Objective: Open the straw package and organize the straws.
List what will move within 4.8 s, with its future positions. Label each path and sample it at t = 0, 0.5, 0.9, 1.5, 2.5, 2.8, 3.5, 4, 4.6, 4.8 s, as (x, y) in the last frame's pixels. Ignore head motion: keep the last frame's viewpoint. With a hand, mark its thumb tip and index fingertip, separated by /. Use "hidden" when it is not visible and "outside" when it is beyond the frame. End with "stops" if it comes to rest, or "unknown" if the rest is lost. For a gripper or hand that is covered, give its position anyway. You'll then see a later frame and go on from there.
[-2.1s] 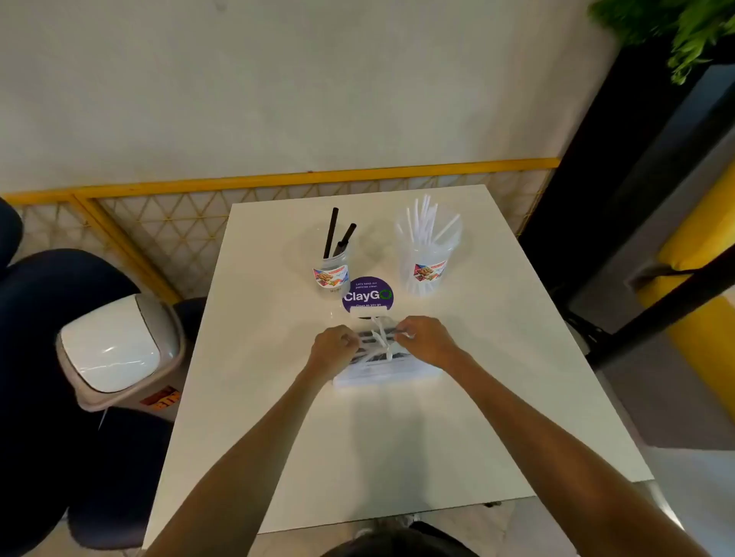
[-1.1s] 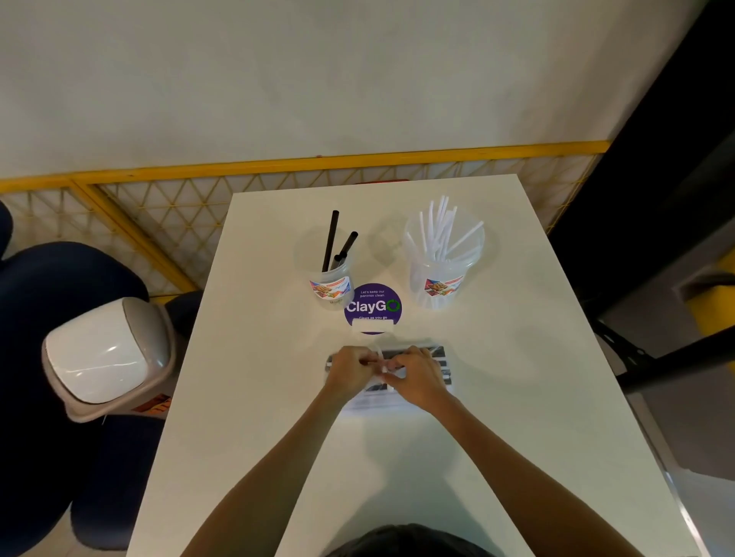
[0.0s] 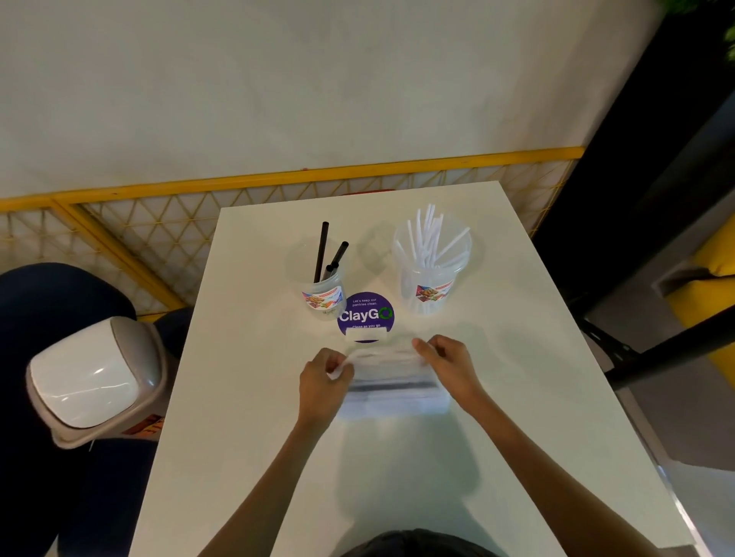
clear plastic bag of straws: (390, 384) (383, 397) (389, 395) (391, 395) (381, 386) (389, 385) (391, 375) (389, 380) (398, 387) (398, 387)
left hand: (349, 365)/(344, 368) (313, 304)/(315, 298) (379, 353)/(381, 338) (365, 354)/(355, 347) (318, 389)/(318, 384) (343, 370)/(331, 378) (329, 369)/(323, 383) (322, 376)/(308, 384) (306, 340)/(310, 338) (400, 369)/(405, 381)
right hand: (414, 342)/(438, 362) (424, 295)/(434, 302) (413, 318)/(426, 302) (404, 359)/(415, 342) (435, 354)/(440, 346) (442, 355)/(436, 352) (477, 353)/(467, 346) (459, 340)/(437, 342) (460, 347)/(474, 347) (429, 355)/(434, 344)

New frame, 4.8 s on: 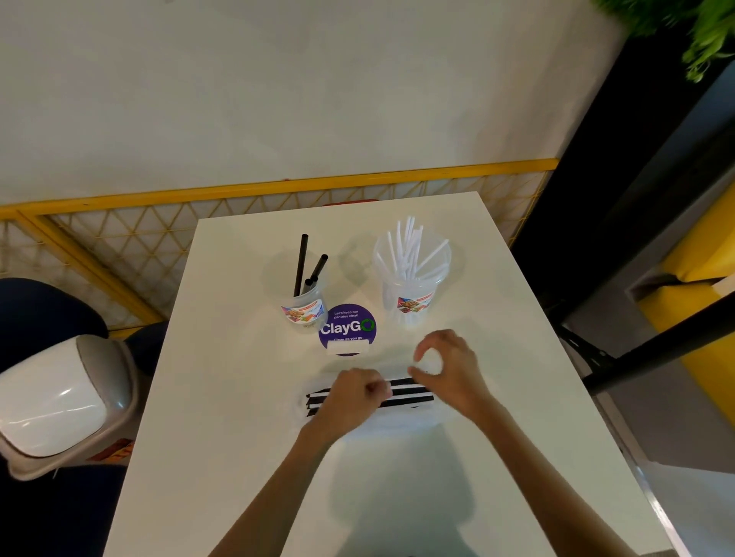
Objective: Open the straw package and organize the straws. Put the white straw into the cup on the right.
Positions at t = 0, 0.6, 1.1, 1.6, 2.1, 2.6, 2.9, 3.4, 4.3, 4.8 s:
clear plastic bag of straws: (385, 407) (375, 403) (380, 407) (370, 413) stops
bundle of black and white straws: hidden hidden (358, 395) (363, 347) (388, 358) (412, 350) (418, 345) (429, 341) (459, 333) (455, 328)
small bunch of white straws: hidden hidden hidden hidden hidden hidden hidden (399, 302) (401, 196) (412, 244)
left hand: (381, 384)/(386, 396) (379, 410)/(384, 384) (383, 392)/(379, 373) (386, 320)/(386, 332) (403, 323)/(402, 323) (402, 307)/(397, 311) (406, 305)/(398, 309) (414, 312)/(407, 318) (403, 179)/(402, 182) (420, 243)/(415, 233)
right hand: (410, 369)/(414, 357) (435, 385)/(412, 359) (441, 379)/(415, 358) (370, 349)/(368, 337) (371, 364)/(373, 377) (396, 347)/(396, 362) (405, 339)/(405, 355) (413, 339)/(412, 351) (442, 331)/(437, 344) (440, 323)/(435, 338)

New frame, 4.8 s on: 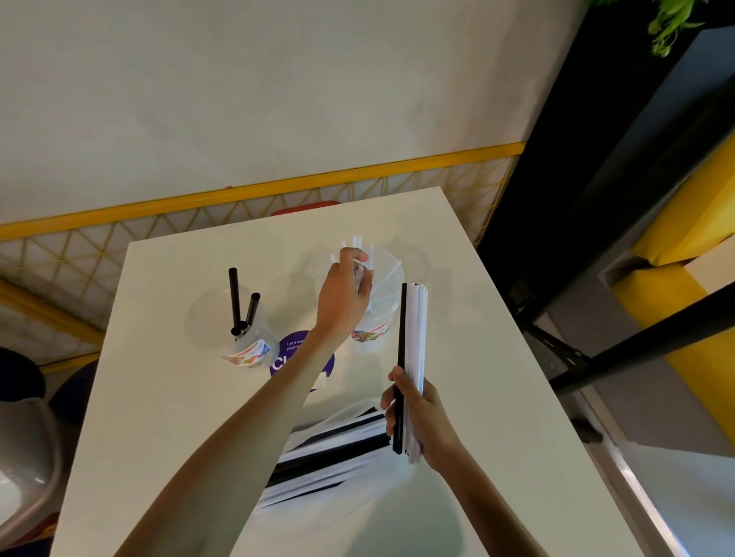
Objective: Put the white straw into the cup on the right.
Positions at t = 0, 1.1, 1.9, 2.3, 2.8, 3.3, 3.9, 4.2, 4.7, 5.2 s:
bundle of black and white straws: (410, 371) (383, 377) (403, 373) (415, 366) (420, 366) (415, 365) (404, 362) (402, 373) stops
small bunch of white straws: hidden hidden (363, 342) (323, 210) (363, 272) hidden hidden hidden hidden hidden
single white straw: hidden hidden (415, 361) (429, 356) (435, 354) (429, 353) (398, 344) (349, 240) (343, 260) hidden
left hand: (367, 269)/(361, 257) (384, 328)/(370, 345) (352, 295)/(362, 300) (314, 176)/(327, 182) (370, 266)/(369, 257) (384, 283)/(379, 261) (405, 309)/(392, 323) (334, 200)/(335, 211) (344, 258)/(330, 209) (347, 274)/(352, 254)
right hand: (392, 367)/(387, 385) (364, 388)/(371, 402) (393, 368)/(386, 391) (406, 361)/(393, 377) (412, 360)/(398, 376) (407, 360)/(394, 376) (384, 367)/(392, 389) (393, 367)/(381, 385) (389, 382)/(370, 362) (391, 390)/(361, 352)

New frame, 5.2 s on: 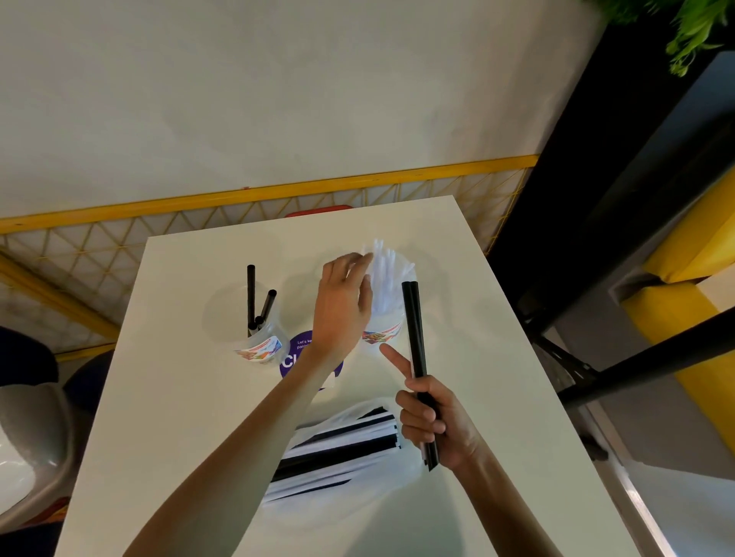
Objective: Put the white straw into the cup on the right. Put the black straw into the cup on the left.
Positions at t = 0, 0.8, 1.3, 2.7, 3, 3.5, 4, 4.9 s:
bundle of black and white straws: (419, 373) (421, 373) (425, 375) (339, 384) (266, 336) (174, 262) (234, 316) (237, 311)
single white straw: hidden (404, 354) (357, 233) hidden hidden hidden hidden hidden
left hand: (363, 275)/(369, 256) (394, 292)/(397, 296) (348, 195)/(331, 147) (335, 314)/(337, 323) (258, 279)/(258, 282) (176, 237)/(168, 228) (234, 299)/(238, 271) (343, 439)/(352, 432)
right hand: (404, 388)/(374, 351) (403, 377)/(379, 368) (406, 376)/(390, 352) (324, 390)/(300, 373) (296, 389)/(269, 381) (291, 370)/(273, 366) (318, 373)/(302, 376) (363, 450)/(351, 411)

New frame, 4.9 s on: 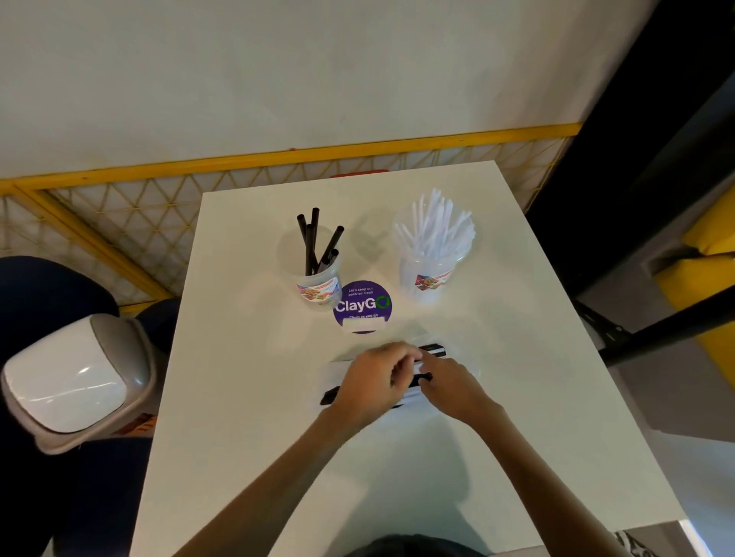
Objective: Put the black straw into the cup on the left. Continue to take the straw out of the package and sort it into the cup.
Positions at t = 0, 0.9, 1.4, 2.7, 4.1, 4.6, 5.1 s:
bundle of black and white straws: hidden hidden (388, 383) (403, 309) (427, 306) (414, 304) (410, 299)
single black straw: hidden hidden hidden hidden (409, 304) (329, 224) (287, 236)
left hand: (413, 357)/(419, 353) (401, 439)/(398, 399) (400, 388)/(401, 365) (426, 275)/(421, 292) (407, 261)/(404, 272) (310, 180)/(282, 157) (284, 225)/(267, 189)
right hand: (422, 374)/(409, 344) (435, 368)/(428, 326) (444, 362)/(429, 328) (388, 324)/(388, 320) (405, 312)/(405, 327) (390, 313)/(390, 327) (384, 320)/(386, 317)

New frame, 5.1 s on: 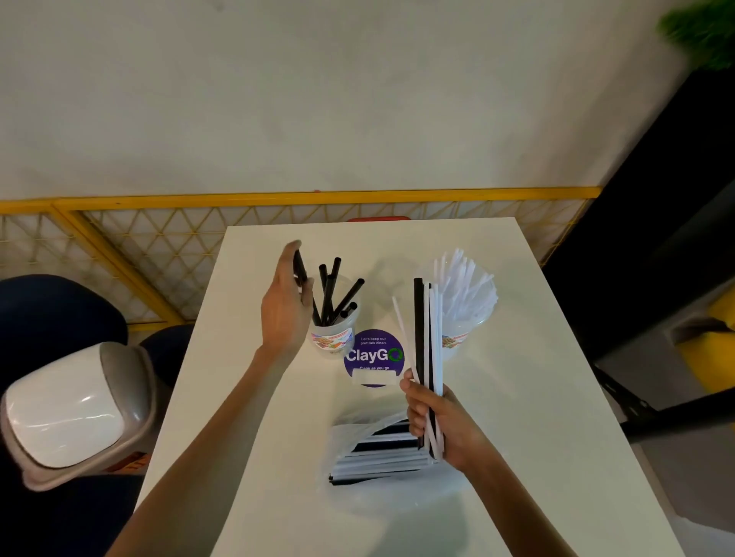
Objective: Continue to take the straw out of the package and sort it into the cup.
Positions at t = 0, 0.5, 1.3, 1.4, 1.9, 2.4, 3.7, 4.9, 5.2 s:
bundle of black and white straws: (428, 365) (439, 365) (476, 369) (477, 370) (482, 370) (485, 374) (509, 366) (498, 362) (477, 364)
small bunch of white straws: hidden hidden hidden hidden hidden (462, 338) (437, 242) hidden hidden
left hand: (306, 276)/(294, 241) (337, 281)/(340, 267) (485, 337)/(447, 324) (485, 340)/(457, 331) (495, 341)/(474, 339) (474, 342)/(466, 353) (442, 239)/(434, 238) (490, 285)/(455, 253) (453, 299)/(448, 289)
right hand: (400, 385)/(402, 383) (401, 387)/(411, 386) (456, 386)/(462, 389) (458, 387)/(464, 389) (458, 384)/(469, 383) (459, 393)/(471, 391) (485, 383)/(488, 379) (475, 374)/(473, 370) (458, 364)/(447, 366)

